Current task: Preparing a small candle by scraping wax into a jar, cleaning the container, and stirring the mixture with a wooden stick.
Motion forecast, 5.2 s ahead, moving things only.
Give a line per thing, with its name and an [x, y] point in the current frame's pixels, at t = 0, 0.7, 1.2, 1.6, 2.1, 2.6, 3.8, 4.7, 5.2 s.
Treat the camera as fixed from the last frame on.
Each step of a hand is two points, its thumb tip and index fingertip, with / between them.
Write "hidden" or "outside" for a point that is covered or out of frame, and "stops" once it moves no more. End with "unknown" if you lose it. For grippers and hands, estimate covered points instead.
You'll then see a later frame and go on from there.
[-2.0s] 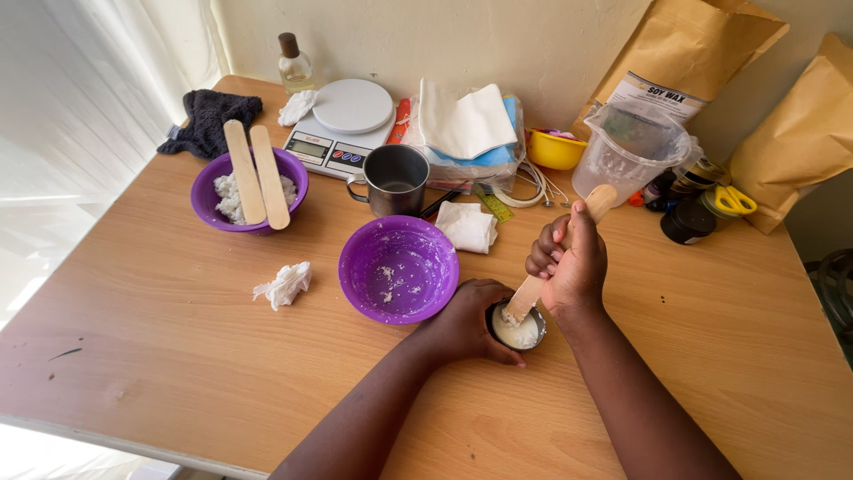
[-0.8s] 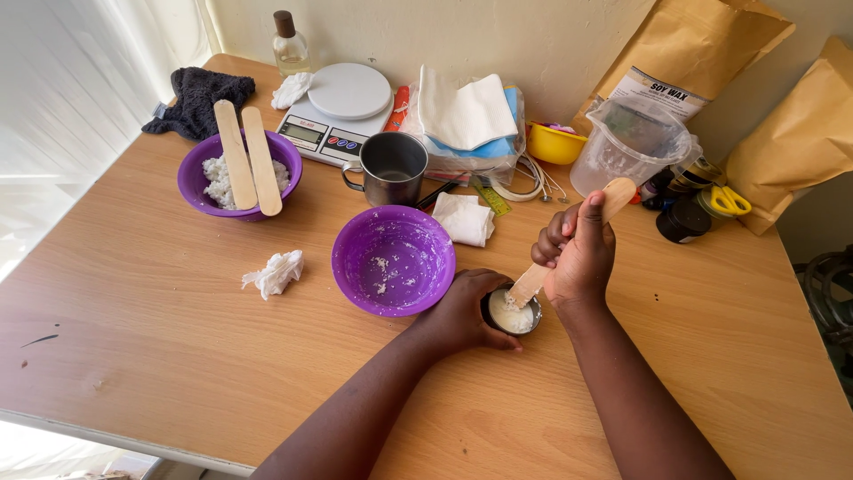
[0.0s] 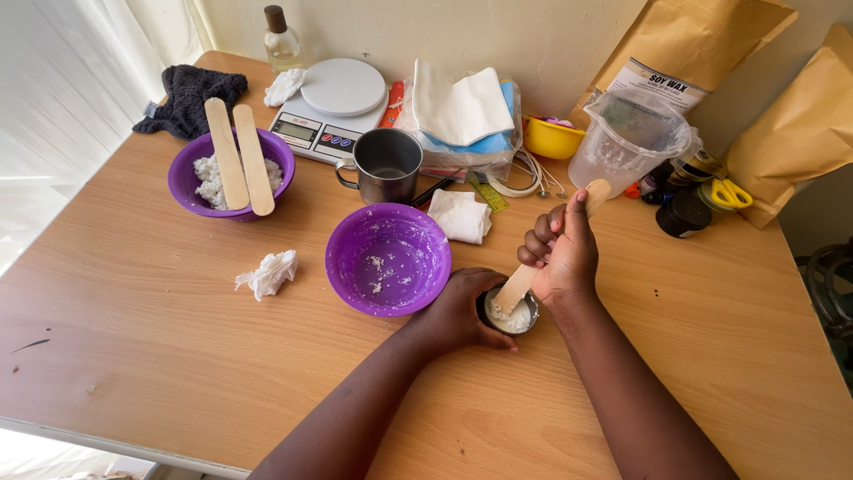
wooden stirring stick: [550, 248] [564, 247] [567, 244] [569, 247] [560, 246] [569, 246] [567, 248] [585, 246] [580, 249]
left hand: [514, 350]/[511, 284] [514, 350]/[512, 283] [504, 351]/[506, 265] [508, 337]/[493, 279] [502, 339]/[494, 281] [508, 349]/[511, 273] [504, 337]/[502, 279] stops
right hand: [585, 190]/[557, 226] [609, 196]/[571, 231] [612, 190]/[574, 226] [609, 206]/[566, 240] [605, 198]/[567, 231] [614, 194]/[575, 228] [611, 196]/[577, 229] [626, 200]/[583, 235] [628, 199]/[587, 233]

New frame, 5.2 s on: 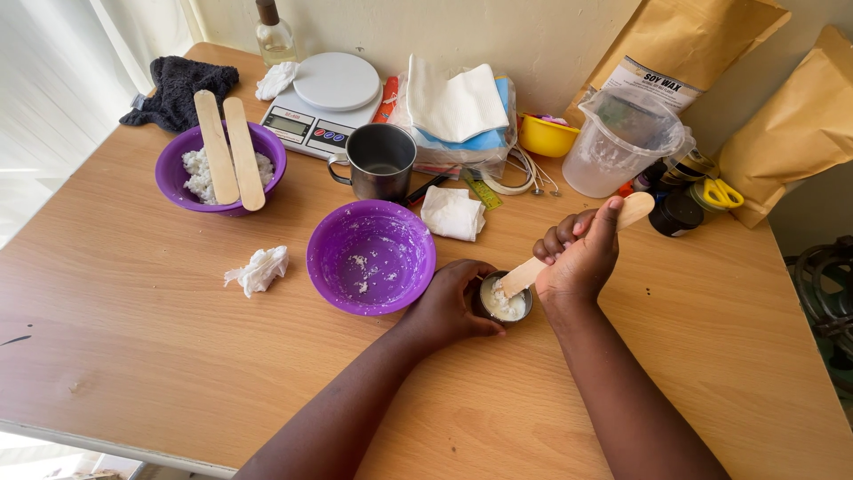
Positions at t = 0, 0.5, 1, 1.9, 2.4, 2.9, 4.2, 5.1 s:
wooden stirring stick: [573, 247] [571, 246] [566, 250] [572, 248] [576, 244] [569, 245] [562, 246] [553, 252]
left hand: [498, 333]/[496, 275] [499, 335]/[498, 277] [502, 336]/[505, 275] [504, 339]/[501, 276] [499, 345]/[500, 265] [498, 339]/[500, 279] [500, 351]/[503, 264] [502, 350]/[504, 284]
right hand: [622, 197]/[580, 230] [617, 196]/[578, 227] [614, 201]/[575, 232] [617, 198]/[578, 229] [619, 193]/[578, 230] [615, 196]/[577, 229] [605, 194]/[568, 229] [588, 199]/[558, 234]

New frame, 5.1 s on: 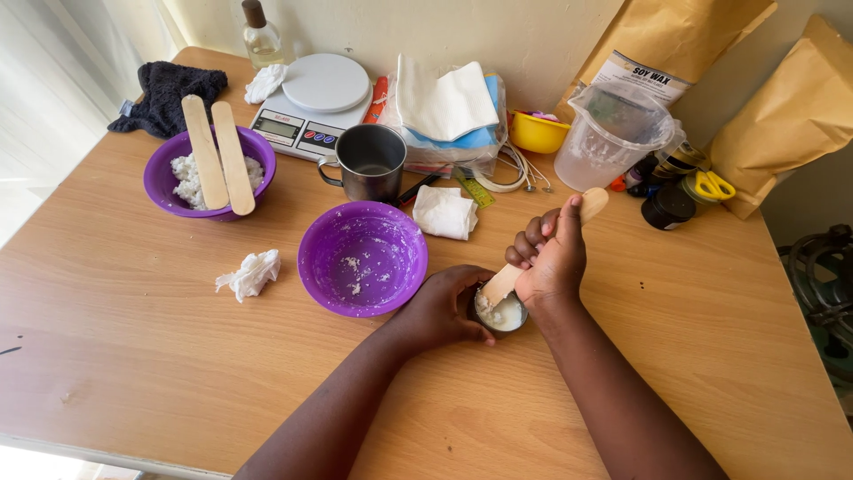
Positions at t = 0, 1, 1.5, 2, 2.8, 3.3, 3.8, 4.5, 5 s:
wooden stirring stick: [544, 248] [553, 245] [554, 243] [569, 241] [574, 238] [567, 239] [558, 242] [566, 237] [559, 242]
left hand: [496, 348]/[497, 282] [498, 347]/[497, 280] [497, 344]/[501, 276] [487, 330]/[498, 267] [495, 343]/[490, 258] [497, 338]/[496, 275] stops
right hand: [578, 194]/[549, 230] [590, 190]/[559, 225] [590, 187]/[557, 223] [613, 191]/[574, 224] [616, 186]/[577, 223] [606, 187]/[569, 224] [598, 189]/[562, 223] stops

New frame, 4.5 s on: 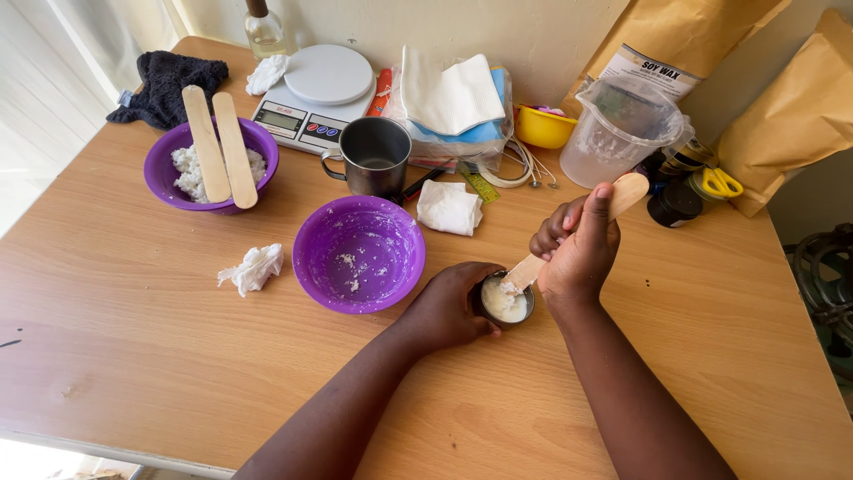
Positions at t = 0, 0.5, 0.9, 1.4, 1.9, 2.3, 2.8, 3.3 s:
wooden stirring stick: [574, 233] [566, 239] [555, 241] [574, 236] [573, 238] [561, 240] [558, 244] [574, 238]
right hand: [609, 185]/[570, 223] [603, 184]/[570, 220] [592, 187]/[563, 223] [615, 187]/[574, 224] [613, 192]/[573, 226] [599, 187]/[565, 223] [596, 193]/[563, 225] [614, 192]/[573, 230]

